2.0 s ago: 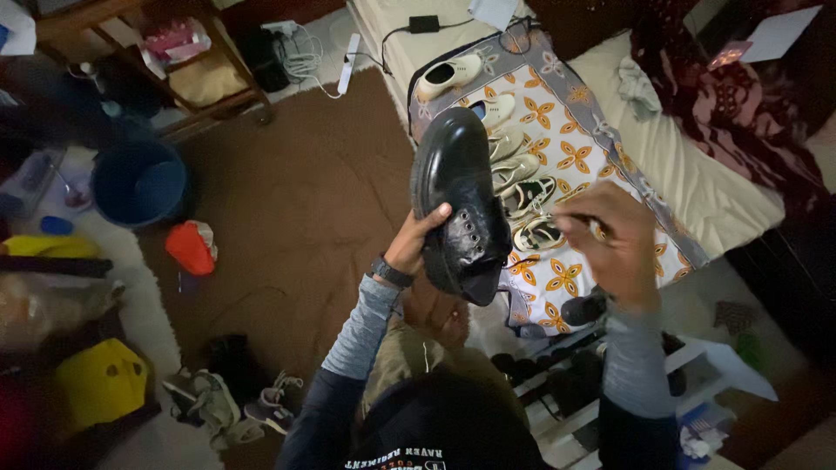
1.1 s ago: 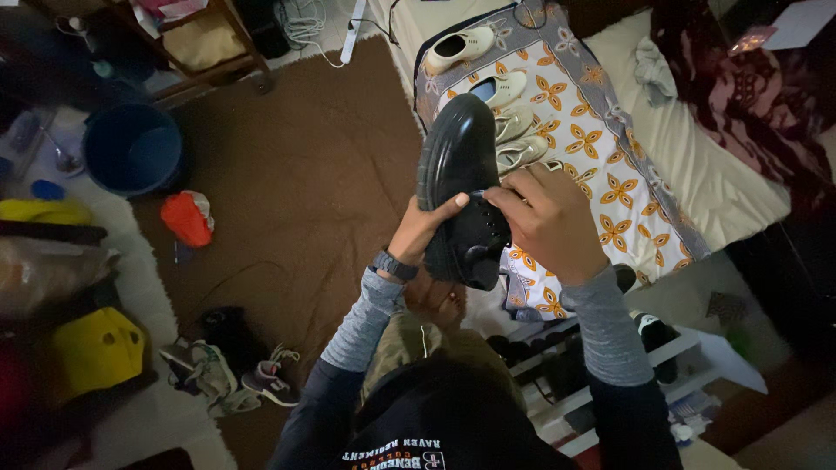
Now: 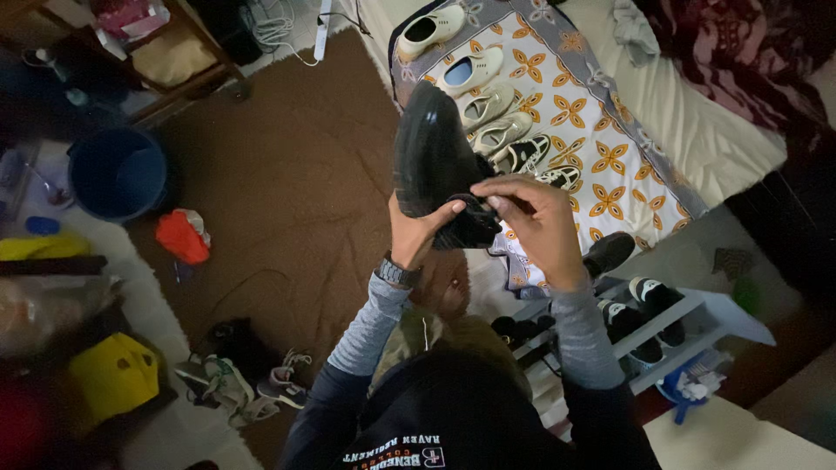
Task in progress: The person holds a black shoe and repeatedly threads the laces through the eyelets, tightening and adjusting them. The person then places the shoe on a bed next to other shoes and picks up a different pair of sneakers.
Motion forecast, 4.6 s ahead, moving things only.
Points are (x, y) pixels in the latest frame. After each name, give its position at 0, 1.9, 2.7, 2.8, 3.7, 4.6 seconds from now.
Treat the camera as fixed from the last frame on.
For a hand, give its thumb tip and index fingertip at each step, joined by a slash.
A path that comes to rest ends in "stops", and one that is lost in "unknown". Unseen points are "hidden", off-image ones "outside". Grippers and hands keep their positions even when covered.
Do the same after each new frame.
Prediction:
black leather shoe: (441, 167) (424, 181) (457, 190) (458, 190) (449, 180) (415, 145)
black shoelace: (472, 198) hidden (492, 203) (492, 201) (486, 226) (473, 242)
left hand: (460, 203)/(441, 177) (414, 201)/(410, 169) (451, 203)/(451, 178) (452, 205)/(451, 181) (460, 208)/(444, 173) (404, 167)/(405, 140)

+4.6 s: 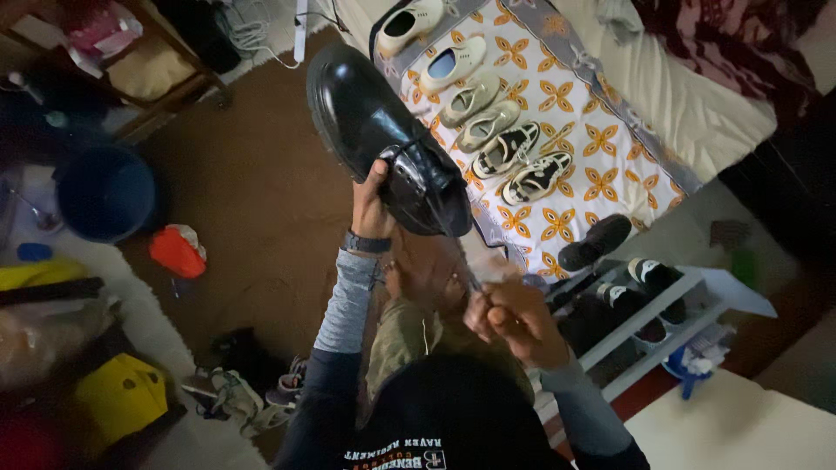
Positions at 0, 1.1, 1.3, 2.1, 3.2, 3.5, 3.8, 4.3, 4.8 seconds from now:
black leather shoe: (389, 141) (406, 150) (404, 150) (452, 164) (412, 144) (406, 132) (382, 112) (432, 66) (468, 62)
black shoelace: (452, 235) (455, 202) (477, 220) (466, 193) (471, 218) (509, 199) (507, 159) (446, 145) (454, 186)
left hand: (379, 163)/(380, 137) (384, 167)/(409, 149) (392, 166)/(404, 147) (443, 182)/(439, 156) (393, 149)/(407, 134) (381, 136)/(405, 121) (350, 109)/(390, 88) (371, 53)/(402, 23) (441, 73)/(435, 1)
right hand: (495, 323)/(477, 320) (475, 211)/(486, 200) (492, 231)/(495, 226) (473, 194)/(480, 185) (487, 261)/(493, 270) (566, 252)/(551, 228) (578, 224)/(574, 207) (458, 187)/(457, 179) (464, 197)/(462, 173)

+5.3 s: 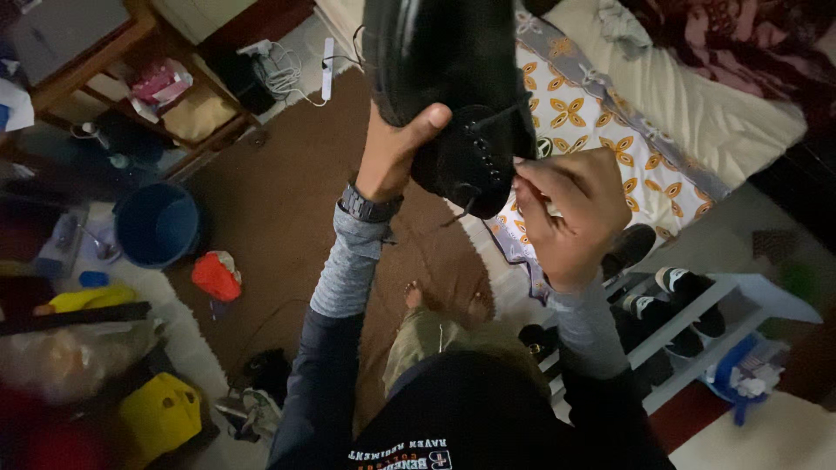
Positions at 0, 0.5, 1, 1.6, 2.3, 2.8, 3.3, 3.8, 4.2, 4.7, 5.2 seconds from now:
black leather shoe: (457, 85) (479, 106) (486, 118) (474, 125) (419, 114) (409, 127) (416, 143) (423, 140) (426, 140) (433, 155) (415, 166)
black shoelace: (496, 120) (504, 151) (520, 154) (517, 150) (520, 206) (580, 209) (495, 213) (473, 189) (467, 185) (468, 178) (452, 178)
left hand: (442, 114)/(427, 58) (477, 149)/(459, 91) (476, 154)/(456, 95) (457, 152)/(451, 102) (407, 128)/(399, 98) (411, 142)/(406, 136) (415, 163)/(408, 147) (427, 172)/(416, 144) (434, 177)/(418, 148) (451, 196)/(425, 168) (432, 206)/(409, 183)
right hand: (516, 178)/(524, 166) (520, 163)/(522, 153) (545, 154)/(558, 136) (549, 161)/(559, 142) (560, 275)/(556, 256) (768, 314)/(750, 306) (581, 234)/(582, 235) (484, 201)/(492, 192) (472, 196)/(484, 193) (467, 198)/(484, 197) (448, 199)/(470, 183)

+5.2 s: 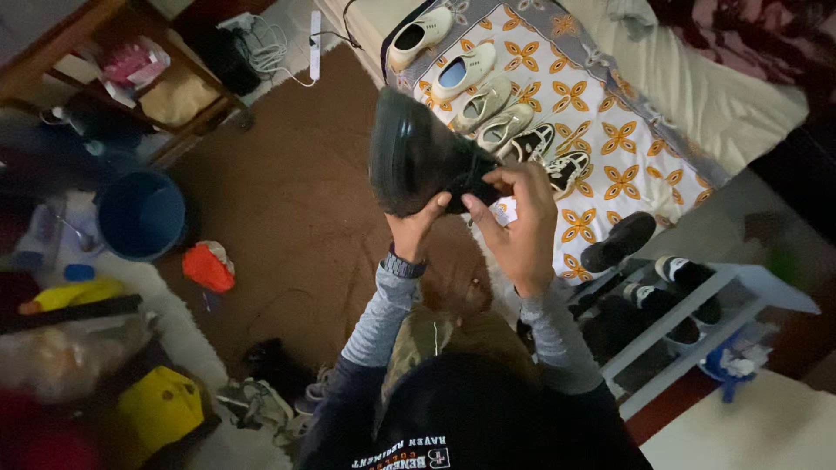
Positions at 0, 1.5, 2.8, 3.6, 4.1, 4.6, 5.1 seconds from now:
black leather shoe: (425, 157) (458, 134) (475, 135) (460, 142) (459, 144) (453, 147) (470, 91)
black shoelace: (470, 174) (489, 124) (493, 133) (495, 113) (496, 112) (493, 108) (508, 46)
left hand: (444, 197)/(419, 174) (464, 144)/(453, 138) (476, 135)/(458, 136) (460, 140)/(451, 147) (457, 143)/(446, 145) (450, 145)/(442, 150) (460, 107)/(456, 103)
right hand: (467, 196)/(489, 178) (488, 124)/(494, 129) (502, 138)/(499, 134) (502, 118)/(502, 115) (501, 115)/(502, 114) (501, 113)/(503, 109) (528, 52)/(529, 46)

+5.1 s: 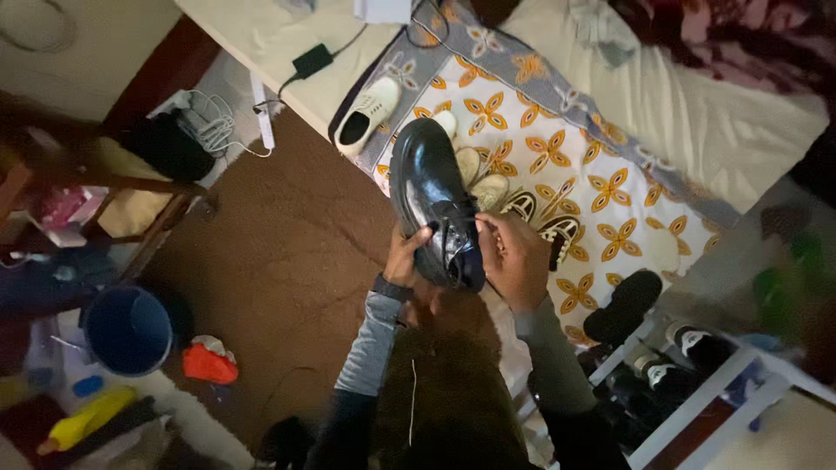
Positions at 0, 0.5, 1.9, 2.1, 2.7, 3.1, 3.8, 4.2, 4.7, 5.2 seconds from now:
black leather shoe: (438, 202) (379, 244) (382, 266) (415, 278) (427, 284) (410, 276) (391, 256) (371, 256) (390, 264) (385, 267)
black shoelace: (457, 219) (395, 328) (442, 397) (445, 358) (423, 396) (426, 429) (437, 399) (408, 283) (416, 367) (439, 369)
left hand: (428, 231)/(426, 211) (375, 289)/(381, 258) (382, 319)/(383, 280) (407, 326)/(414, 286) (420, 330)/(430, 290) (412, 326)/(414, 282) (390, 292)/(398, 260) (368, 291)/(382, 257) (401, 318)/(386, 266) (374, 302)/(378, 262)
right hand: (480, 224)/(481, 216) (443, 315)/(442, 311) (471, 382)/(491, 376) (477, 345)/(499, 332) (458, 405)/(441, 407) (444, 405)/(444, 402) (478, 456)/(484, 442) outside/(491, 449) (427, 395)/(437, 383) (485, 409)/(491, 403)

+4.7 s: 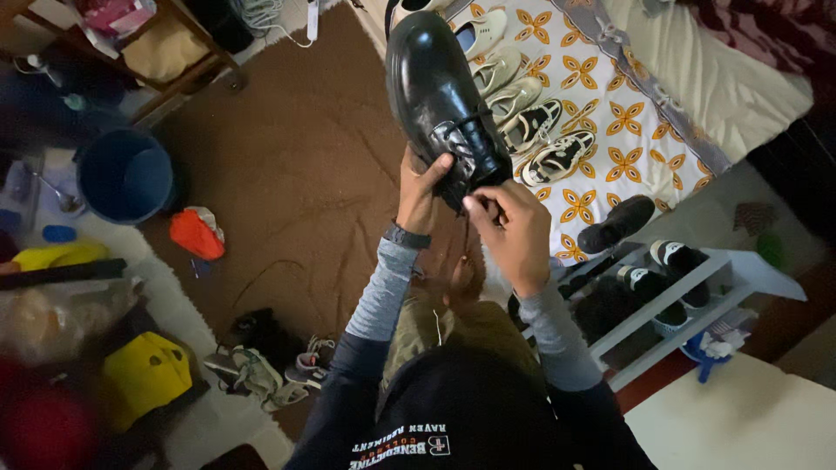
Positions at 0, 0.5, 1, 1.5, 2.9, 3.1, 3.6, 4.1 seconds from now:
black leather shoe: (445, 115) (437, 123) (446, 125) (434, 130) (415, 128) (413, 128) (411, 128) (418, 129)
black shoelace: (464, 176) (479, 188) (479, 152) (470, 177) (445, 192) (444, 192) (459, 182) (488, 182)
left hand: (446, 158)/(434, 127) (425, 143)/(425, 127) (448, 156)/(425, 125) (446, 163)/(416, 131) (421, 169)/(403, 135) (410, 167)/(405, 134) (421, 177)/(402, 135) (419, 168)/(404, 134)
right hand: (467, 200)/(476, 196) (510, 223)/(514, 223) (524, 196)/(537, 192) (489, 197)/(495, 197) (453, 238)/(456, 233) (454, 238)/(457, 229) (489, 197)/(495, 195) (529, 205)/(537, 191)

